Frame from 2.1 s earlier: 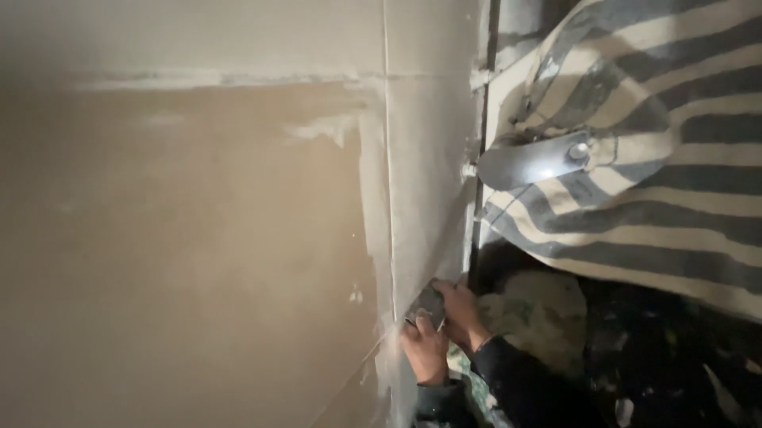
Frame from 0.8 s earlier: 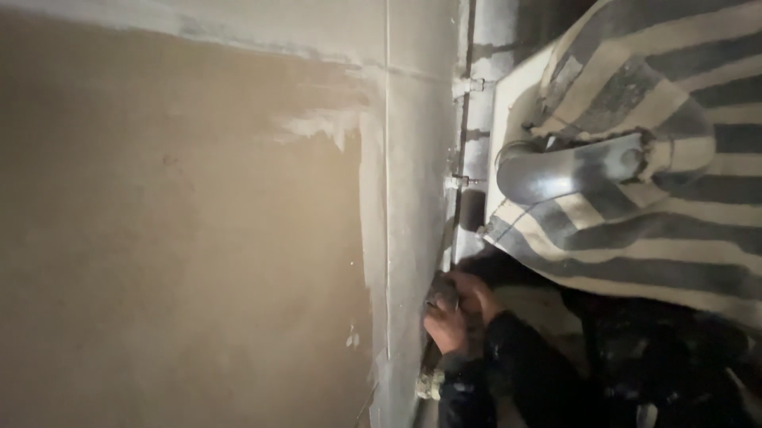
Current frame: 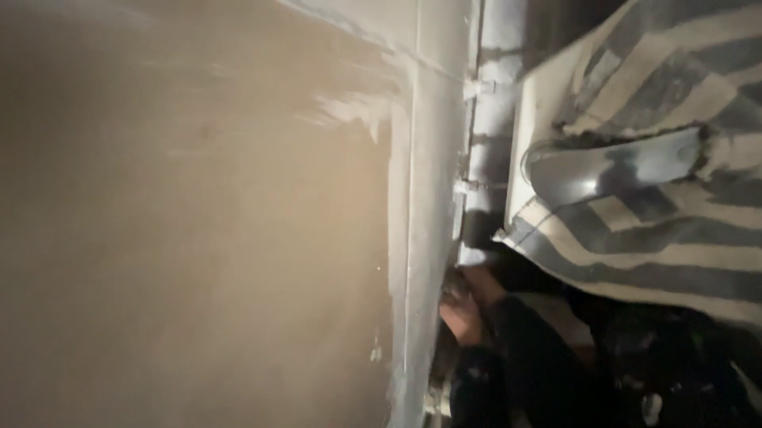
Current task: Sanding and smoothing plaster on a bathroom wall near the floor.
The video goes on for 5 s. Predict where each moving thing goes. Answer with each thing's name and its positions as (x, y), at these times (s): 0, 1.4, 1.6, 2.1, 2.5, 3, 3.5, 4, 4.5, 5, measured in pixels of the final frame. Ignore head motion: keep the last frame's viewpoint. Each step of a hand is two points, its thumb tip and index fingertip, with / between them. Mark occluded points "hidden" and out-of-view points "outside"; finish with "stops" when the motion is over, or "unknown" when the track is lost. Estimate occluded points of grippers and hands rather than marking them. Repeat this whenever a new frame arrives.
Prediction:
dark gray sanding block: (454, 284) (456, 291) (458, 267) (448, 298) (442, 290) (430, 297) (434, 293) (440, 289) (434, 294) (423, 303)
left hand: (444, 287)/(445, 295) (459, 271)/(455, 280) (464, 273)/(459, 279) (452, 292)/(440, 287) (450, 300)/(438, 292) (443, 307)/(431, 309) (447, 298)/(433, 297) (456, 301)/(441, 296) (442, 301)/(429, 297) (438, 313)/(428, 315)
right hand: (454, 284)/(446, 283) (467, 251)/(457, 260) (469, 254)/(462, 263) (455, 271)/(449, 274) (444, 294)/(442, 278) (433, 284)/(429, 282) (437, 286)/(434, 279) (441, 289)/(440, 286) (433, 296)/(432, 284) (428, 291)/(425, 289)

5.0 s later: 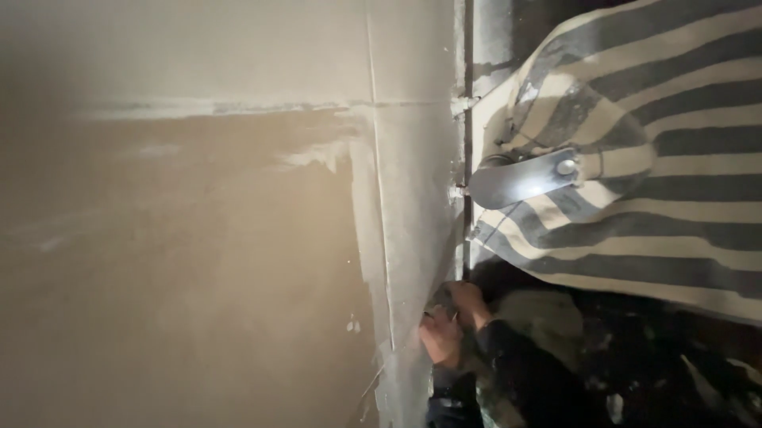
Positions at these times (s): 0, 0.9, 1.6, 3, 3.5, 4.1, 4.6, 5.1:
dark gray sanding block: (439, 303) (411, 334) (427, 321) (402, 352) (370, 403) (386, 396) (402, 387) (391, 388)
left hand: (453, 313)/(443, 314) (408, 344)/(420, 359) (440, 333)/(430, 329) (418, 375)/(402, 355) (371, 425)/(363, 408) (391, 423)/(377, 400) (396, 403)/(397, 403) (387, 401)/(395, 403)
right hand: (445, 291)/(443, 290) (422, 306)/(415, 310) (442, 296)/(439, 301) (420, 319)/(413, 326) (390, 369)/(382, 374) (402, 364)/(393, 373) (419, 358)/(411, 361) (412, 355)/(402, 362)

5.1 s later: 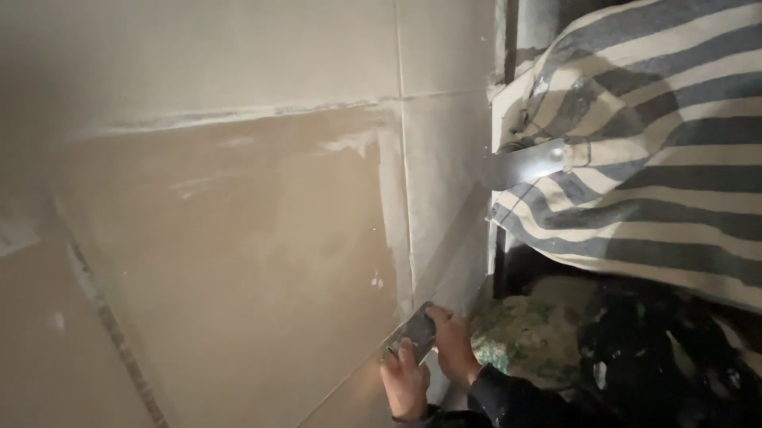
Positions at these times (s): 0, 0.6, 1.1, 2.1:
dark gray sanding block: (412, 334) (448, 298) (472, 279) (418, 294)
left hand: (408, 344)/(415, 349) (458, 312)/(448, 303) (475, 285)/(463, 280) (421, 312)/(431, 311)
right hand: (431, 309)/(423, 315) (456, 300)/(456, 278) (480, 264)/(473, 264) (407, 288)/(410, 279)

